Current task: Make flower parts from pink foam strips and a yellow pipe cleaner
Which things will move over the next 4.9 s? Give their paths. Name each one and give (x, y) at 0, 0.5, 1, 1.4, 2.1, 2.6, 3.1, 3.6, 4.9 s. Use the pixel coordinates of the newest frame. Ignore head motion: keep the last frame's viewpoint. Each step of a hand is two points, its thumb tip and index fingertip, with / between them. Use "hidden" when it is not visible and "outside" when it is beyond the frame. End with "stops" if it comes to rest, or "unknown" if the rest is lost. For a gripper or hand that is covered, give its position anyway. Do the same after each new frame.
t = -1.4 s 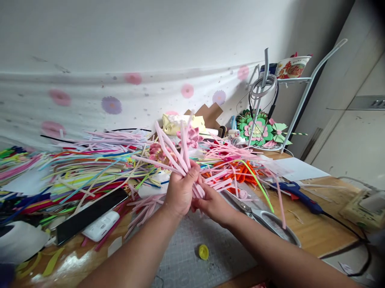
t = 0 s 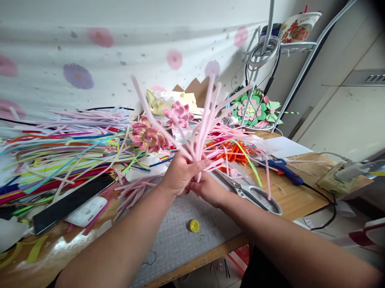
bunch of pink pipe cleaners: (197, 148) (164, 158) (168, 211) (172, 245) (176, 207) (176, 210) (174, 213) (175, 213) (172, 221)
left hand: (210, 162)/(205, 154) (158, 130)/(152, 142) (94, 161)/(112, 165) (213, 187)/(212, 212) (190, 187)/(190, 200) (187, 185)/(190, 183) (184, 183)/(186, 186) (185, 184)/(189, 182) (182, 180)/(189, 183)
right hand: (181, 185)/(187, 189) (202, 175)/(199, 177) (215, 170)/(213, 173) (198, 183)/(199, 183) (189, 171)/(193, 174) (189, 172)/(190, 180) (193, 170)/(188, 168) (189, 169)/(191, 180) (184, 177)/(187, 188)

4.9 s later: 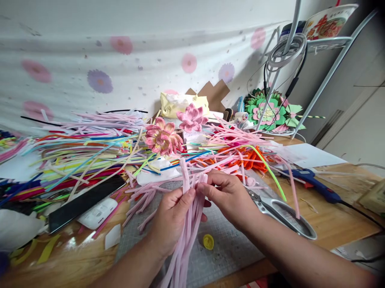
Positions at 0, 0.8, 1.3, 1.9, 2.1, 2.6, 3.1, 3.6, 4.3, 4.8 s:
bunch of pink pipe cleaners: (187, 236) (189, 236) (186, 238) (194, 235) (192, 235) (189, 236) (201, 230) (208, 231) (207, 230) (205, 230)
left hand: (198, 188)/(204, 192) (195, 188)/(196, 182) (188, 184)/(190, 176) (197, 189)/(203, 187) (198, 192)/(203, 190) (200, 192)/(203, 197) (203, 199)/(213, 209) (203, 198)/(208, 208) (202, 199)/(200, 210) (204, 198)/(209, 194)
right hand: (200, 185)/(204, 198) (200, 182)/(204, 195) (186, 192)/(189, 202) (198, 183)/(202, 191) (196, 184)/(201, 195) (194, 186)/(200, 201) (200, 173)/(202, 185) (201, 179)/(198, 184) (200, 175)/(198, 179) (197, 177)/(189, 182)

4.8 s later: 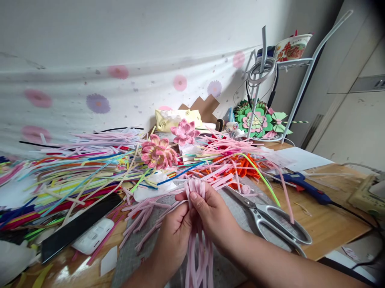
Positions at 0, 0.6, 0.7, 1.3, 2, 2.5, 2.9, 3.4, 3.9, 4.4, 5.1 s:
bunch of pink pipe cleaners: (200, 244) (193, 249) (196, 254) (218, 224) (220, 206) (224, 221) (232, 222) (236, 236) (236, 245) (229, 231) (236, 253)
left hand: (199, 211)/(204, 207) (203, 211)/(210, 221) (211, 217)/(213, 238) (219, 251)/(210, 272) (199, 261)/(194, 283) (242, 222)/(244, 234) (225, 270)/outside (227, 211)/(227, 203) (254, 224)/(250, 213) (230, 263)/(219, 269) (261, 217)/(270, 238)
right hand: (189, 191)/(183, 197) (191, 191)/(183, 190) (199, 200)/(187, 198) (250, 146)/(247, 161) (248, 143)/(247, 155) (236, 147)/(235, 161) (259, 138)/(256, 152) (251, 142)/(249, 163) (242, 147)/(242, 166) (258, 136)/(254, 154) (238, 150)/(236, 171)

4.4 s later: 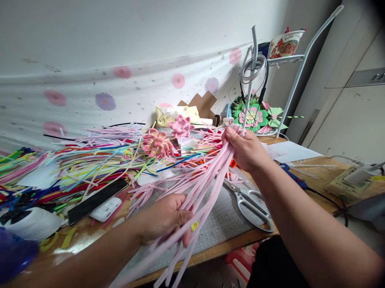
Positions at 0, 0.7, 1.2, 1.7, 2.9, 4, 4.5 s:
bunch of pink pipe cleaners: (202, 196) (201, 206) (188, 183) (176, 191) (177, 173) (192, 189) (194, 190)
left hand: (201, 217)/(196, 225) (221, 184)/(229, 200) (195, 174)/(202, 183) (172, 166)/(170, 170) (167, 177)/(174, 177) (190, 174)/(193, 184) (200, 182)/(206, 195)
right hand: (227, 128)/(228, 143) (209, 137)/(211, 155) (196, 178)/(196, 180) (174, 216)/(174, 208) (173, 191)/(172, 177) (178, 158)/(181, 174) (187, 147)/(190, 162)

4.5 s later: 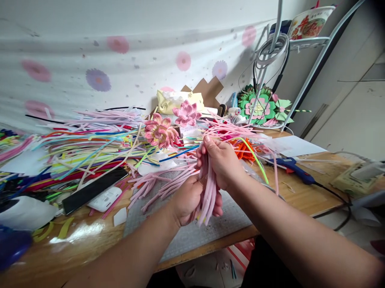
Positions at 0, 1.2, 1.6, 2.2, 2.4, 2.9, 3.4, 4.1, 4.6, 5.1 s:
bunch of pink pipe cleaners: (208, 182) (210, 189) (202, 167) (207, 175) (206, 183) (193, 195) (196, 200) (197, 195) (174, 204) (173, 195)
large silver scissors: (263, 187) (263, 187) (263, 187) (263, 187) (263, 187) (263, 187) (263, 187) (263, 187) (249, 187) (254, 195)
left hand: (213, 173)/(219, 187) (205, 180)/(225, 194) (210, 174)/(204, 190) (213, 180)/(209, 192) (222, 190)/(217, 185) (214, 179)/(210, 184) (213, 177)/(212, 189) (215, 178)/(210, 190) (185, 184)/(187, 182) (176, 172)/(185, 180)
right hand: (203, 133)/(204, 152) (215, 128)/(216, 155) (214, 137)/(207, 147) (204, 144)/(202, 157) (200, 150)/(199, 164) (196, 161)/(205, 167) (196, 162)/(205, 168) (205, 159)/(212, 172) (262, 199)/(252, 184) (268, 209)/(257, 194)

